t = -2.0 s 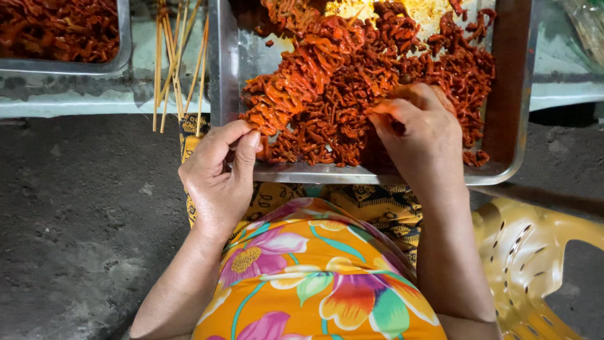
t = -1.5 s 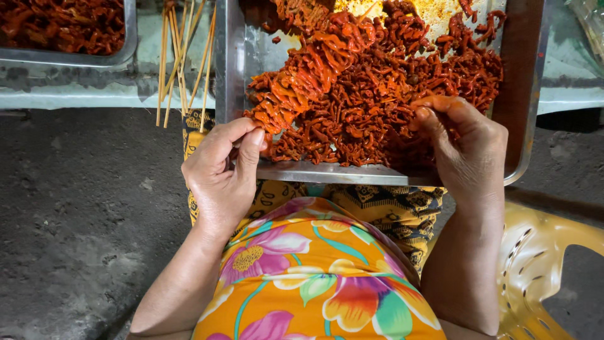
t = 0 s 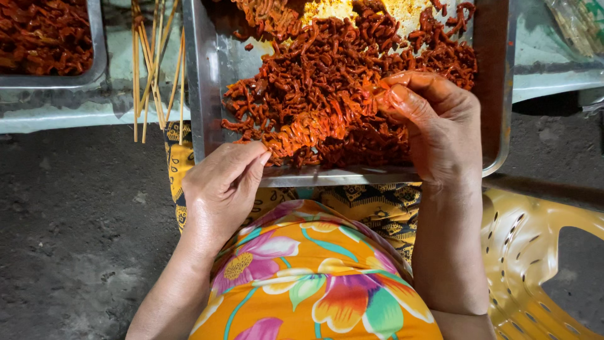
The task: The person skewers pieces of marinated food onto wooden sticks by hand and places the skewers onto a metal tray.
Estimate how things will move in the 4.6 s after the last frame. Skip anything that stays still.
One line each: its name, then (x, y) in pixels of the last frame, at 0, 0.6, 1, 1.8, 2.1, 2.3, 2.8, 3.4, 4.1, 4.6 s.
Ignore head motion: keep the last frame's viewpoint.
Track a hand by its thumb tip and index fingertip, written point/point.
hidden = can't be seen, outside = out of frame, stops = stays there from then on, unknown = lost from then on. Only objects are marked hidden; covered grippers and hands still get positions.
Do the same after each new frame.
wooden skewer loaded with red marinated strips: (323, 121) (297, 85) (277, 69) (274, 71) (276, 72) (277, 71) (273, 75) (281, 74) (267, 69) (284, 75)
red marinated food strip: hidden hidden hidden hidden hidden hidden hidden hidden (297, 143) (342, 114)
left hand: (268, 153)/(260, 147) (245, 140)/(240, 138) (232, 141)/(226, 131) (229, 140)/(223, 131) (230, 139)/(224, 131) (230, 140)/(225, 132) (226, 141)/(222, 132) (234, 140)/(227, 132) (226, 140)/(220, 129) (231, 142)/(227, 134)
right hand: (399, 94)/(399, 78) (389, 94)/(403, 67) (345, 127)/(347, 115) (329, 135)/(326, 106) (352, 118)/(348, 96) (309, 140)/(303, 124) (369, 111)/(376, 98) (312, 128)/(316, 117) (300, 149)/(302, 140) (358, 116)/(358, 102)

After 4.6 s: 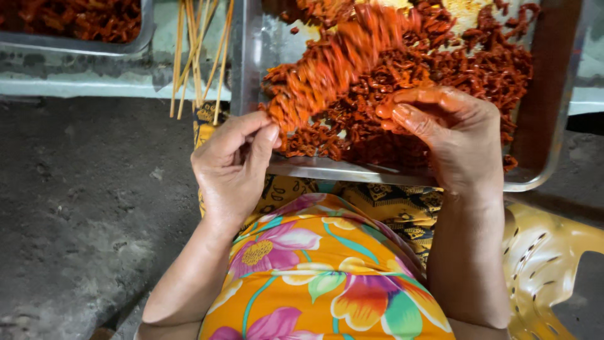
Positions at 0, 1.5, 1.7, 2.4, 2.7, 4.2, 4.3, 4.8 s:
wooden skewer loaded with red marinated strips: (335, 64) (358, 118) (339, 84) (319, 57) (318, 54) (365, 107) stops
red marinated food strip: (385, 111) (414, 97) hidden hidden hidden hidden hidden hidden
red marinated food strip: hidden hidden hidden hidden (375, 113) (430, 86) stops
left hand: (272, 127)/(269, 119) (300, 145)/(295, 141) (281, 130)/(276, 127) (266, 124)/(261, 113) (265, 123)/(260, 112) (302, 140)/(295, 135) stops
right hand: (403, 114)/(404, 101) (431, 102)/(438, 84) (456, 83)/(470, 60) (350, 132)/(341, 114) (389, 126)/(381, 116) (450, 92)/(444, 83) (450, 88)/(444, 77) (460, 87)/(453, 82)

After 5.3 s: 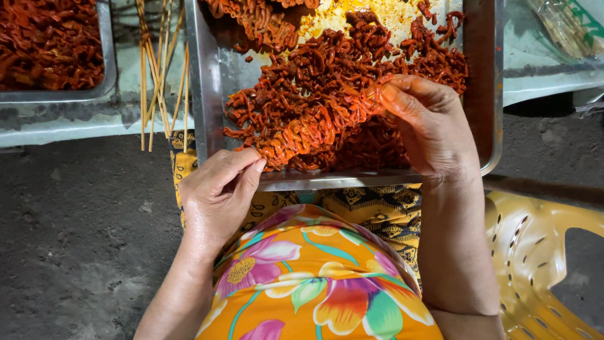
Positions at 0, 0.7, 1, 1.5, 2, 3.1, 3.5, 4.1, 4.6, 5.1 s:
wooden skewer loaded with red marinated strips: (319, 127) (322, 117) (322, 120) (327, 115) (327, 128) (328, 122) (324, 123) (320, 125) (325, 127) (326, 122)
red marinated food strip: (374, 94) (368, 79) (383, 87) hidden hidden hidden hidden hidden hidden hidden
right hand: (392, 94)/(390, 84) (397, 98)/(389, 76) (404, 92)/(407, 76) (401, 91)/(398, 73) (397, 91)/(403, 70) (393, 97)/(392, 84) (393, 98)/(396, 82) (390, 96)/(387, 84) (398, 91)/(386, 78) (394, 93)/(394, 80)

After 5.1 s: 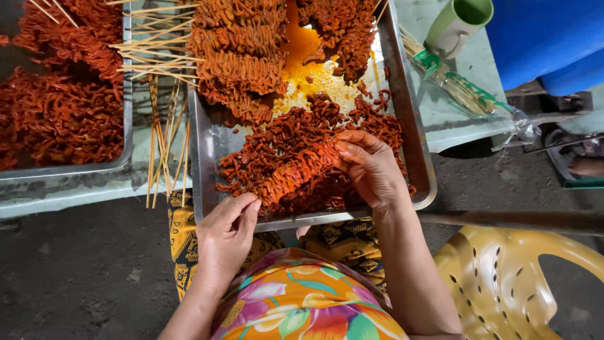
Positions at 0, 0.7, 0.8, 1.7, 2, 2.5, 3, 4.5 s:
wooden skewer loaded with red marinated strips: (298, 170) (301, 167) (304, 167) (308, 167) (310, 168) (298, 168) (293, 167) (242, 56)
left hand: (258, 201)/(252, 195) (252, 205)/(253, 206) (252, 206)/(250, 207) (255, 209)/(250, 203) (255, 208)/(252, 204) (256, 204)/(250, 200) (253, 204)/(249, 200) (197, 86)/(187, 65)
right hand: (346, 146)/(345, 137) (338, 147)/(341, 135) (339, 146)/(339, 134) (348, 147)/(347, 139) (343, 148)/(341, 135) (318, 155)/(319, 135) (319, 157)/(324, 128) (306, 192)/(302, 180)

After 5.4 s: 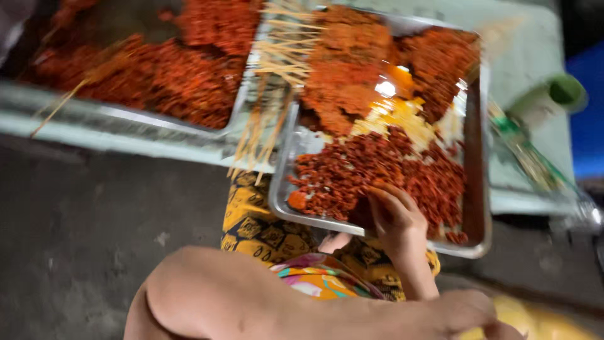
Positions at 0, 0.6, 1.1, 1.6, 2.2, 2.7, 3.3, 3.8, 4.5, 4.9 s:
left hand: (342, 249)/(377, 212) (558, 37)/outside (434, 187)/(468, 145) (308, 167)/(306, 142) (304, 161)/(304, 141) (303, 163)/(303, 145) stops
right hand: (374, 198)/(375, 189) (372, 209)/(374, 192) (362, 210)/(367, 200) (369, 199)/(374, 185) (369, 198)/(374, 186) (365, 203)/(372, 189) stops

